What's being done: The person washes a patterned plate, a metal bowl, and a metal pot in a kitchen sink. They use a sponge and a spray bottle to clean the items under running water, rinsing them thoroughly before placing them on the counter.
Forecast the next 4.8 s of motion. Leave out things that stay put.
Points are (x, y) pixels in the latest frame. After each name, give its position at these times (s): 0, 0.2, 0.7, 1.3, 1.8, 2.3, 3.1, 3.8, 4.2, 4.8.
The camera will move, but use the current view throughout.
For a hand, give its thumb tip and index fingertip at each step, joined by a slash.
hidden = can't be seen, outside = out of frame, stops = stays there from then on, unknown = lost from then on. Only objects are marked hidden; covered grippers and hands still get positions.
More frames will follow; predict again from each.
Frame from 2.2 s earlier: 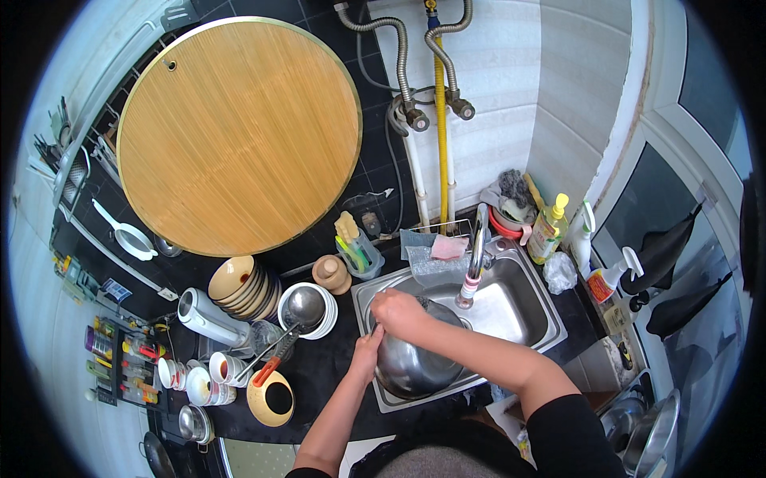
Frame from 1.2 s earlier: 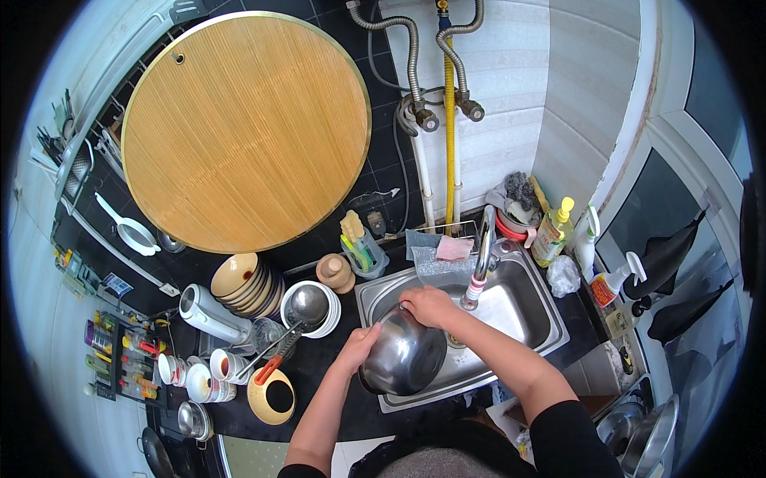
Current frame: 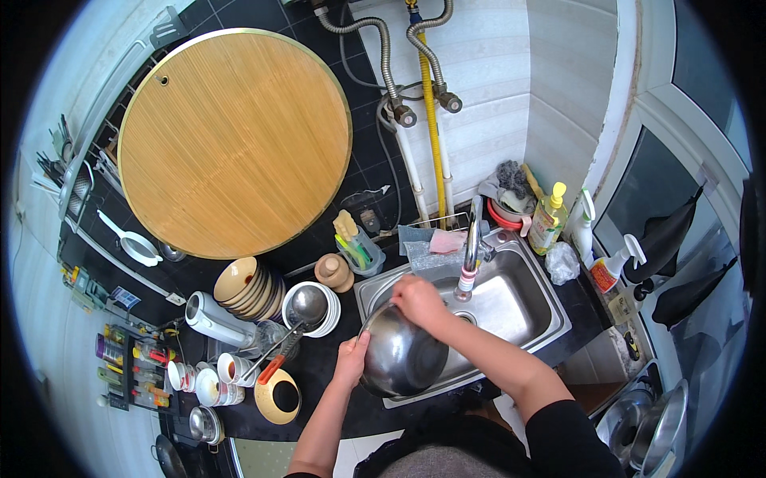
left hand: (366, 332)/(377, 342) (368, 333)/(379, 339) (369, 332)/(380, 338) (374, 330)/(383, 334) (374, 329)/(383, 334) (383, 331)/(388, 338) (393, 338)/(392, 339) (393, 338)/(390, 337) stops
right hand: (395, 301)/(400, 298) (400, 298)/(404, 295) (383, 306)/(388, 302) (395, 299)/(400, 296) (388, 304)/(392, 300) (391, 311)/(395, 306) (389, 310)/(394, 307) (391, 302)/(394, 300) (382, 318)/(387, 315) (405, 294)/(412, 291)

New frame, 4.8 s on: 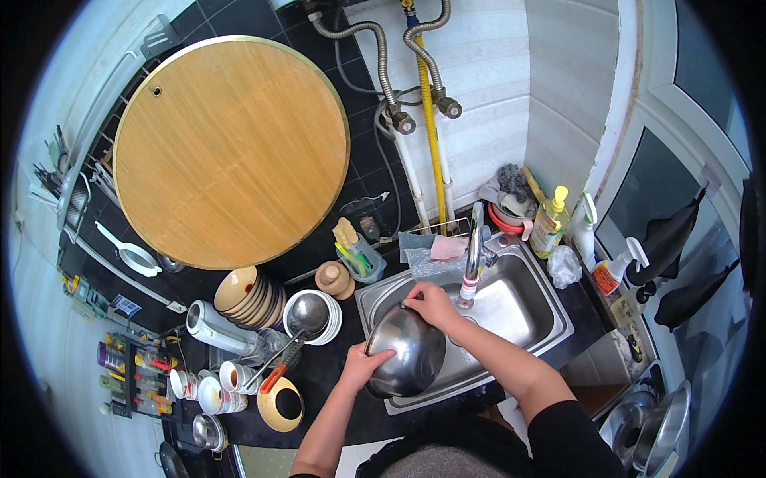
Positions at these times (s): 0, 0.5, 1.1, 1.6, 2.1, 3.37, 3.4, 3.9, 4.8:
stainless steel bowl: (406, 351) (403, 351) (394, 362) (397, 354) (398, 356) (393, 359) (394, 356) (411, 370) (445, 345)
steel wool scrubber: (410, 301) (421, 302) (391, 323) (404, 307) hidden (416, 317) (420, 315) (405, 335) (454, 310)
left hand: (392, 352)/(390, 347) (383, 353)/(382, 345) (375, 353)/(378, 358) (372, 351)/(379, 354) (381, 346)/(382, 346) (368, 350)/(372, 356) (365, 349)/(369, 357) (391, 355)/(393, 367) (427, 339)/(429, 350)
right hand: (407, 302)/(413, 299) (418, 306)/(425, 298) (394, 325)/(392, 318) (403, 310)/(403, 305) (387, 319)/(385, 311) (409, 325)/(412, 315) (412, 323)/(416, 314) (411, 338)/(411, 329) (453, 312)/(454, 309)

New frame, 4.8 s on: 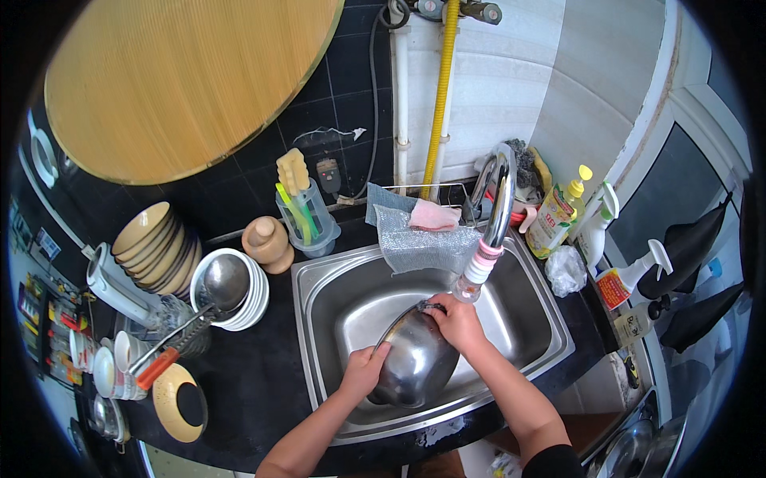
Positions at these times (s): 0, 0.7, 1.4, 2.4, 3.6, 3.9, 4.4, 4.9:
stainless steel bowl: (414, 356) (406, 371) (390, 382) (415, 353) stops
steel wool scrubber: (432, 307) (417, 353) (386, 415) (433, 326) (466, 367) stops
left hand: (388, 345)/(388, 361) (392, 359)/(390, 373) (383, 368)/(381, 374) (385, 330)/(393, 337) (389, 330)/(389, 344) (386, 337)/(386, 346) (383, 345)/(388, 345) (383, 342)/(387, 340)
right hand: (430, 310)/(431, 306) (419, 332)/(420, 323) (403, 362)/(401, 355) (425, 313)/(428, 304) (468, 338)/(469, 327) (581, 274)/(589, 260) (589, 208)/(605, 198) (609, 209)/(616, 207)

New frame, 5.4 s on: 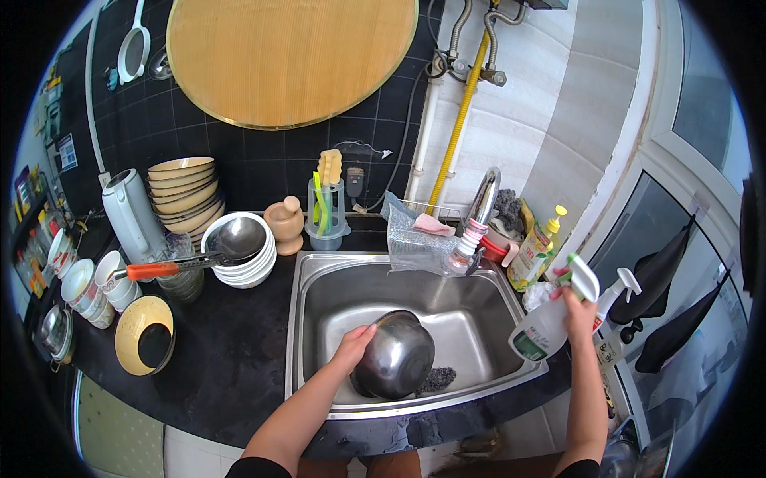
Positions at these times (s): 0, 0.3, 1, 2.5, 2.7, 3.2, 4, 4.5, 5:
white spray bottle with green nozzle: (547, 323) (500, 341) (452, 354) (445, 349) (445, 350) (453, 352) (454, 350) (449, 352) (440, 355)
left hand: (374, 325)/(380, 330) (378, 327)/(383, 333) (360, 319)/(364, 327) (357, 328)/(362, 329) (364, 335)/(371, 339) stops
right hand: (566, 287)/(570, 264) (493, 326)/(488, 307) (432, 326)/(432, 321) (419, 332)/(430, 321) (416, 335)/(424, 323) (415, 336)/(423, 324) (418, 331)/(433, 317) (411, 339)/(421, 325) (407, 346)/(415, 333)

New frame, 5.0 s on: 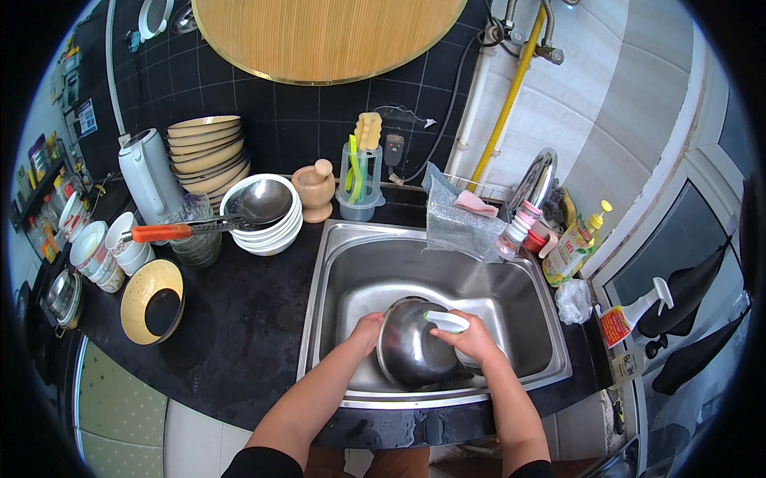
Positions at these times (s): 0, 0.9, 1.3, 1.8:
left hand: (384, 316)/(392, 315) (379, 314)/(388, 314) (369, 311)/(374, 309) (369, 312)/(371, 310)
right hand: (434, 333)/(444, 319) (434, 334)/(442, 320) (425, 351)/(432, 336) (421, 352)/(428, 336)

